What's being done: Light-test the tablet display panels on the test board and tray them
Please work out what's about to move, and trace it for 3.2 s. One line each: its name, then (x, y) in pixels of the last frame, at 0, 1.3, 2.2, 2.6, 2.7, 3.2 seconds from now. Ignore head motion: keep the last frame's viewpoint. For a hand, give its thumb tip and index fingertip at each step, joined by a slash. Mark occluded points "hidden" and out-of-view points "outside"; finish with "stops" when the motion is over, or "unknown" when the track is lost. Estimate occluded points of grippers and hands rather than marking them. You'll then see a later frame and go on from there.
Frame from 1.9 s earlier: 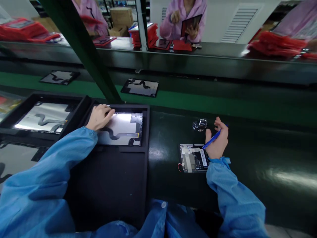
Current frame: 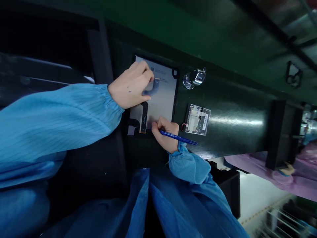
blue pen: (178, 138) (207, 116) (201, 126) (203, 123) (202, 122) (197, 120)
test circuit board: (198, 120) (198, 120) (198, 120) (196, 121) (195, 120) (190, 121)
right hand: (153, 123)/(162, 133) (191, 95)/(196, 94) (188, 109)/(193, 110) (193, 105)/(197, 110) (196, 103)/(198, 109) (193, 103)/(194, 104)

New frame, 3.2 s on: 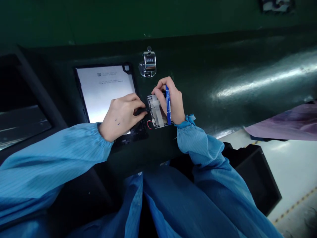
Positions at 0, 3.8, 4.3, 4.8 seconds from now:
blue pen: (168, 105) (193, 87) (179, 99) (181, 102)
tablet display panel: (109, 102) (159, 117) (121, 101) (116, 111)
test circuit board: (161, 110) hidden (171, 114) (171, 114)
clear protective film: hidden hidden (121, 100) (116, 109)
right hand: (155, 89)/(157, 90) (176, 73)/(168, 60) (155, 76)/(148, 57) (164, 72)/(153, 58)

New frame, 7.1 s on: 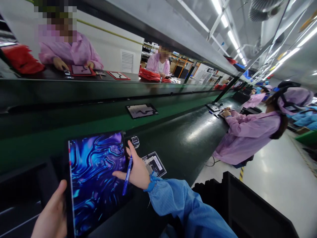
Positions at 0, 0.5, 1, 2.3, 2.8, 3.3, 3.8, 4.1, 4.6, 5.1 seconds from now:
blue pen: (128, 176) (130, 176) (145, 140) (130, 143) (130, 135) (127, 136) (130, 132) (130, 132) (130, 130) (131, 129)
tablet display panel: (98, 184) (99, 183) (105, 175) (106, 177) (110, 183) (109, 183) (110, 183) (109, 183) (108, 182) (107, 179)
clear protective film: (98, 182) (99, 182) (103, 174) (97, 177) (80, 179) (61, 171) (65, 170) (64, 170) (56, 180) (49, 170)
right hand: (114, 174)/(129, 139) (118, 171)/(129, 139) (129, 131)/(129, 130) (103, 134)/(112, 140) (107, 140)/(104, 122) (112, 142)/(105, 119) (112, 133)/(107, 119) (111, 133)/(107, 119) (112, 130)/(108, 120) (114, 122)/(108, 119)

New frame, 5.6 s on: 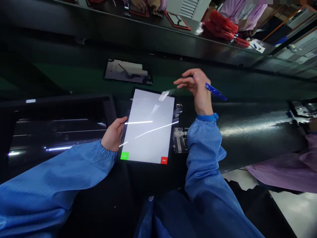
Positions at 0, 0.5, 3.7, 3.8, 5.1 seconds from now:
blue pen: (215, 92) (155, 134) (193, 125) (190, 124) (188, 124)
tablet display panel: (149, 126) (145, 126) (199, 41) (167, 69) (172, 79)
left hand: (126, 119)/(138, 118) (126, 117)/(140, 117) (158, 62)/(167, 46) (156, 76)/(162, 71) unknown
right hand: (197, 70)/(187, 76) (142, 149)/(136, 120) (195, 116)/(195, 111) (194, 116)/(193, 111) (190, 118)/(190, 114)

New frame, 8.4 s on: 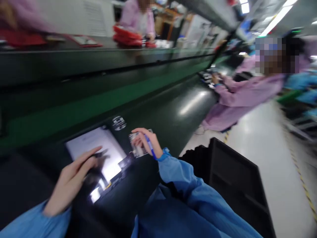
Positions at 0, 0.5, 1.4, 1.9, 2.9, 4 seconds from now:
blue pen: (150, 146) (131, 154) (142, 157) (125, 163) (126, 147) (130, 148)
tablet display panel: (107, 152) (88, 160) (89, 159) (86, 159) (95, 166) (98, 163)
right hand: (135, 134)/(129, 134) (105, 152)/(112, 156) (114, 151)/(118, 151) (102, 172)/(114, 171) (105, 145)/(110, 149) (104, 146)/(110, 150)

